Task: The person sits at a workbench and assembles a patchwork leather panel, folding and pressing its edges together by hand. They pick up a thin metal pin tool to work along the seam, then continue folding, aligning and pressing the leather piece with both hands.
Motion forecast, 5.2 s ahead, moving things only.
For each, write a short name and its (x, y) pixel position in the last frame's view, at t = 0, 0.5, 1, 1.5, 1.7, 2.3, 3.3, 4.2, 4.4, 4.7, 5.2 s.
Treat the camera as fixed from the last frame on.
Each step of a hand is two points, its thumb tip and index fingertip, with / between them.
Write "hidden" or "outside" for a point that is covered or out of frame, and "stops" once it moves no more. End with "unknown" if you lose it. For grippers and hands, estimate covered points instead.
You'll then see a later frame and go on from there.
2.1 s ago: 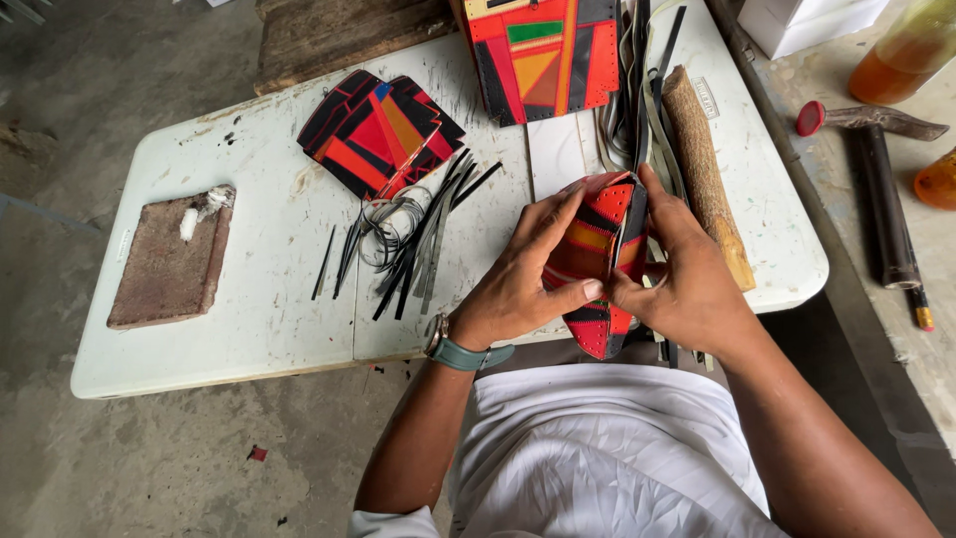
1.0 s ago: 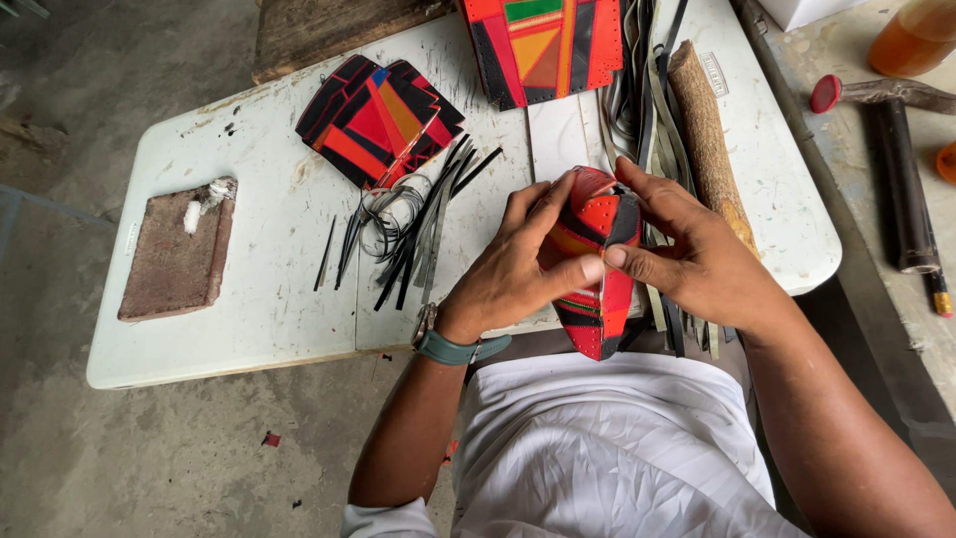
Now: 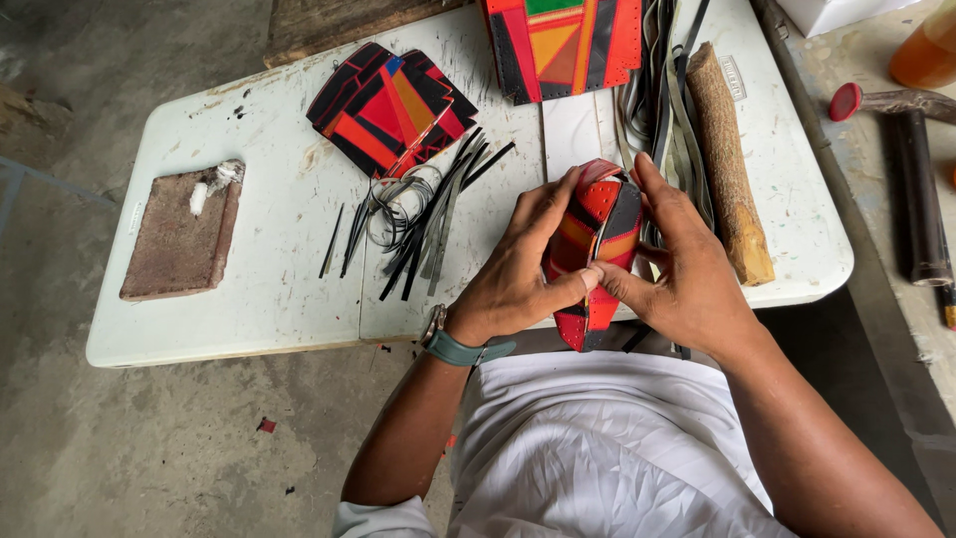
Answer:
folded red and black patchwork leather piece: (595, 253) (599, 254) (597, 250) (592, 257) (578, 237) (563, 219) (533, 221) (538, 227) (539, 227) (534, 224) (540, 238)
left hand: (590, 280)/(570, 166) (590, 290)/(584, 169) (591, 279)/(573, 166) (578, 274)/(575, 185) (557, 240)/(553, 177) (536, 255)/(533, 235) (493, 240)/(485, 229) (493, 256)/(491, 254) (488, 255)/(486, 254) (489, 252)/(489, 251) (509, 263)/(503, 261)
right hand: (596, 275)/(643, 160) (607, 278)/(640, 164) (610, 268)/(651, 171) (621, 255)/(646, 164) (601, 259)/(581, 224) (566, 237)/(550, 174) (544, 241)/(523, 175) (516, 287)/(518, 204) (504, 291)/(512, 203) (500, 285)/(510, 202) (518, 280)/(534, 218)

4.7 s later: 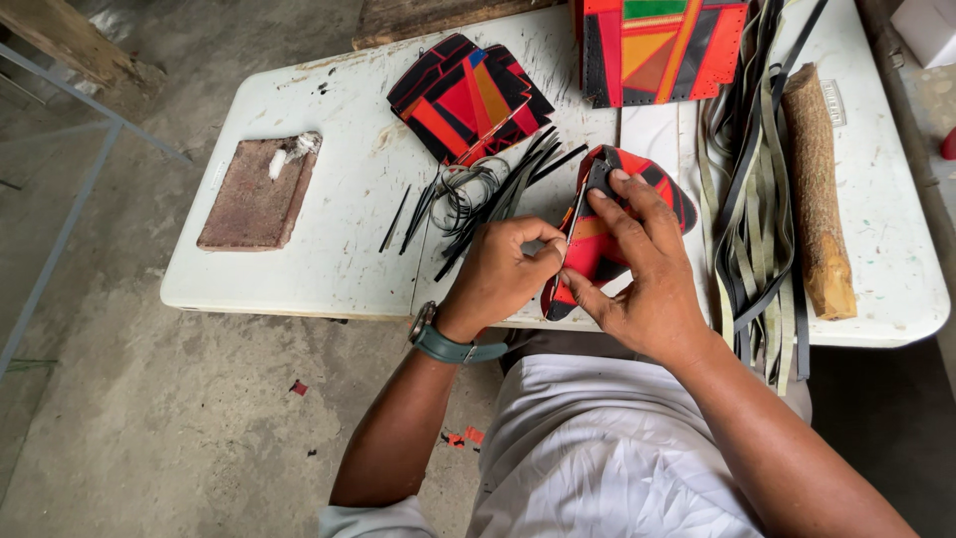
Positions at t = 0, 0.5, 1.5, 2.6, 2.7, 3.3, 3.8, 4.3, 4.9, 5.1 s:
folded red and black patchwork leather piece: (612, 224) (618, 239) (631, 249) (635, 240) (631, 246) (640, 207) (655, 201) (660, 218) (681, 230) (686, 227)
left hand: (561, 246)/(560, 245) (580, 259)/(574, 257) (573, 281)/(579, 287) (605, 269)/(591, 178) (605, 279)/(598, 170) (609, 225)/(597, 125) (606, 197)/(626, 123) (657, 216)/(659, 126) (666, 227)/(675, 130) (667, 219)/(677, 129)
right hand: (569, 280)/(595, 198) (589, 277)/(618, 217) (611, 312)/(600, 247) (644, 253)/(708, 156) (648, 248)/(705, 150) (641, 198)/(680, 123) (662, 181)/(677, 122) (684, 197)/(670, 163) (709, 201)/(685, 179) (710, 200)/(688, 173)

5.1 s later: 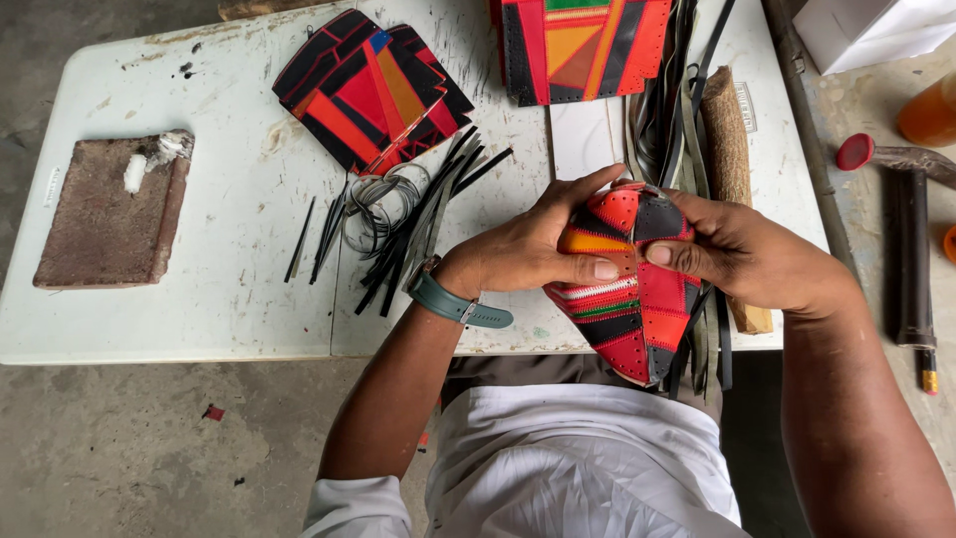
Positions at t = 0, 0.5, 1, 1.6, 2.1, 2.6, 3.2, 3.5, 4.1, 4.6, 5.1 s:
folded red and black patchwork leather piece: (627, 279) (631, 285) (636, 291) (638, 290) (634, 235) (641, 234) (663, 267) (661, 272) (665, 285) (629, 283) (570, 315)
left hand: (611, 277)/(613, 169) (614, 287)/(621, 175) (620, 295)/(617, 178) (628, 290)/(619, 172) (622, 208)/(607, 150) (639, 181)/(618, 139) (662, 206)/(657, 139) (664, 200)/(681, 162) (656, 259)/(619, 181) (619, 278)/(567, 187) (550, 320)/(541, 257)
right hand: (651, 255)/(626, 216) (664, 261)/(633, 228) (676, 266)/(638, 235) (682, 260)/(643, 225) (684, 204)/(677, 186) (680, 193)/(672, 183) (705, 187)/(703, 160) (704, 177)/(699, 174) (679, 248)/(727, 178) (678, 292)/(713, 225) (674, 293)/(692, 238)

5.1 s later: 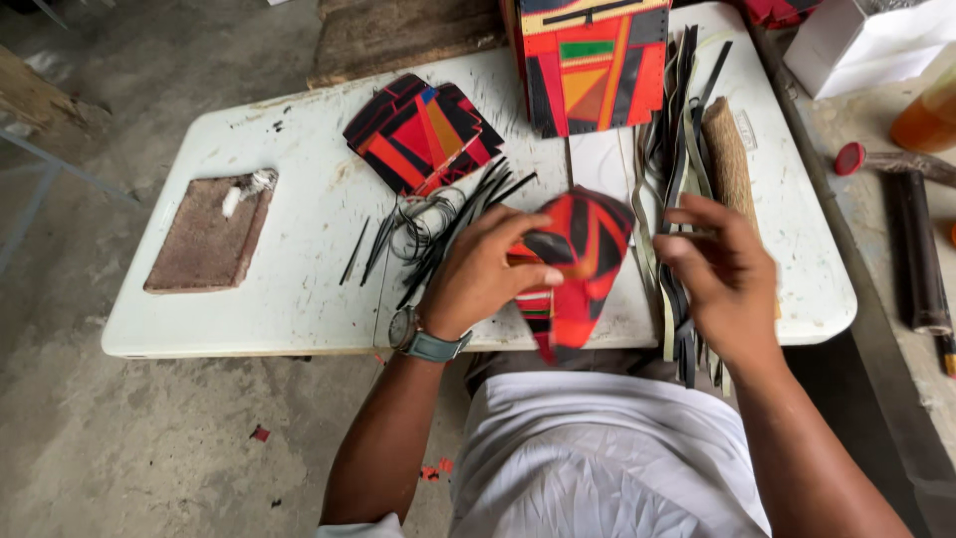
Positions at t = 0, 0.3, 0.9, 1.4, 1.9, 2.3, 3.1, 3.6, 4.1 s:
folded red and black patchwork leather piece: (572, 269) (608, 248) (599, 243) (636, 257) (627, 255) (626, 256) (629, 269) (613, 271) (614, 279)
left hand: (555, 273)/(546, 220) (562, 285)/(528, 289) (576, 234)/(557, 214) (605, 237)/(594, 244) (639, 302)/(582, 200) (645, 298)/(606, 207) (623, 273)/(618, 244) (599, 253)/(601, 246) (607, 241)/(586, 214)
right hand: (664, 251)/(678, 205) (633, 318)/(674, 223) (633, 245)/(657, 200) (647, 237)/(680, 216) (655, 241)/(653, 214) (650, 252)/(650, 215) (639, 266)/(655, 229) (624, 270)/(639, 227) (623, 261)/(637, 231)

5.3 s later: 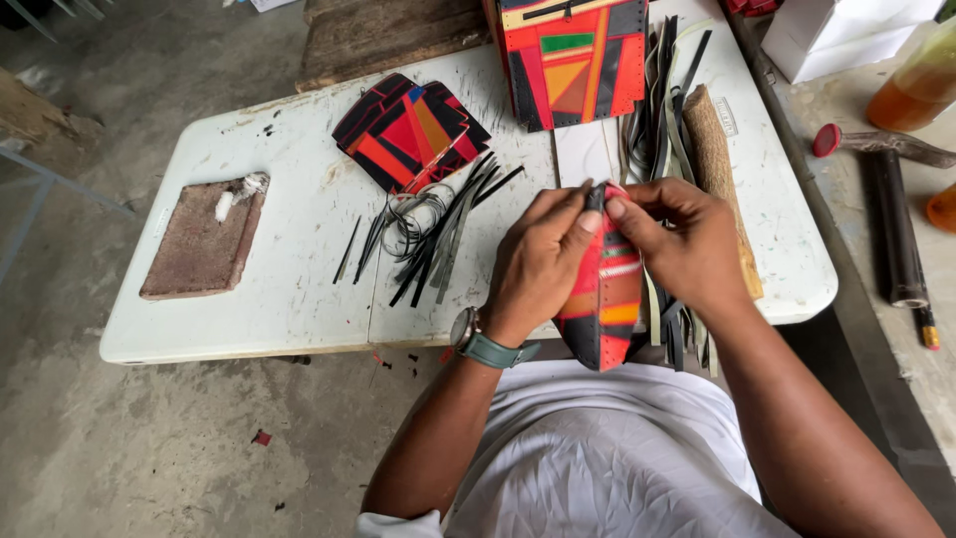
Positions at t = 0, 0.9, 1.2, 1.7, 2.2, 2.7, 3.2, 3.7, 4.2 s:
folded red and black patchwork leather piece: (600, 275) (560, 234) (552, 235) (563, 232) (560, 237) (552, 238) (551, 224) (534, 270) (523, 267)
left hand: (591, 217)/(586, 185) (610, 277)/(579, 227) (587, 243)/(603, 206) (602, 250)/(594, 215) (592, 258)/(595, 221) (588, 258)/(591, 214) (587, 263)/(582, 204) (543, 275)/(535, 226) (505, 260)/(503, 218)
right hand: (620, 207)/(622, 199) (628, 270)/(613, 224) (624, 255)/(612, 222) (625, 257)/(614, 223) (616, 261)/(608, 227) (615, 268)/(601, 227) (619, 256)/(611, 194) (645, 295)/(641, 257) (603, 282)/(607, 243)

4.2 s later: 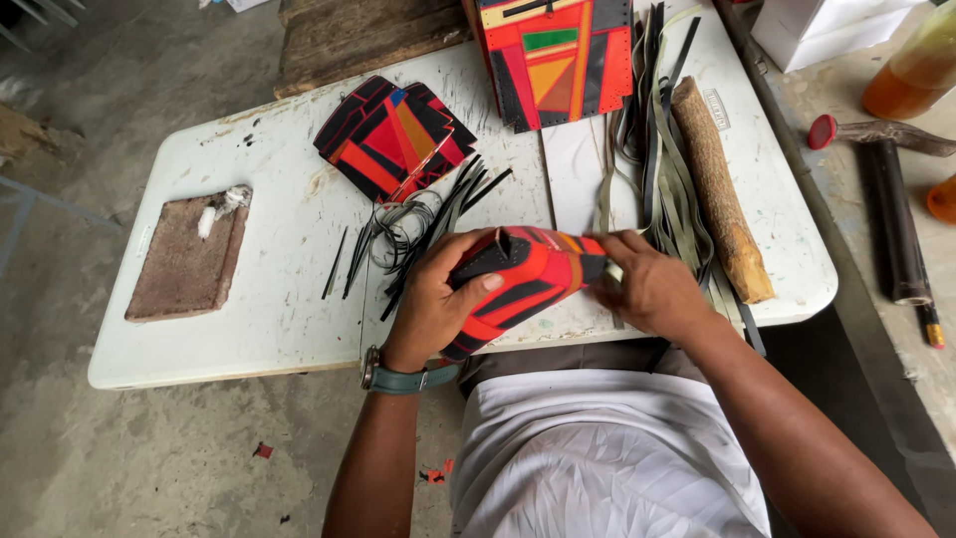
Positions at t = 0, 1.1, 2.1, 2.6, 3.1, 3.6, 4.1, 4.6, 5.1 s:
folded red and black patchwork leather piece: (515, 284) (523, 293) (531, 296) (531, 301) stops
left hand: (497, 278)/(492, 234) (565, 289)/(568, 247) (575, 298)/(569, 260) (561, 292)/(565, 246) (570, 301)/(571, 246) (572, 307)/(578, 258) (572, 295)/(575, 249) (578, 302)/(578, 250) (574, 308)/(577, 282)
right hand: (600, 290)/(601, 249) (608, 282)/(591, 257) (595, 300)/(583, 265) (597, 296)/(574, 254) (593, 304)/(578, 258) (586, 307)/(575, 263) (595, 292)/(578, 262) (595, 299)/(577, 266) (582, 304)/(579, 277)

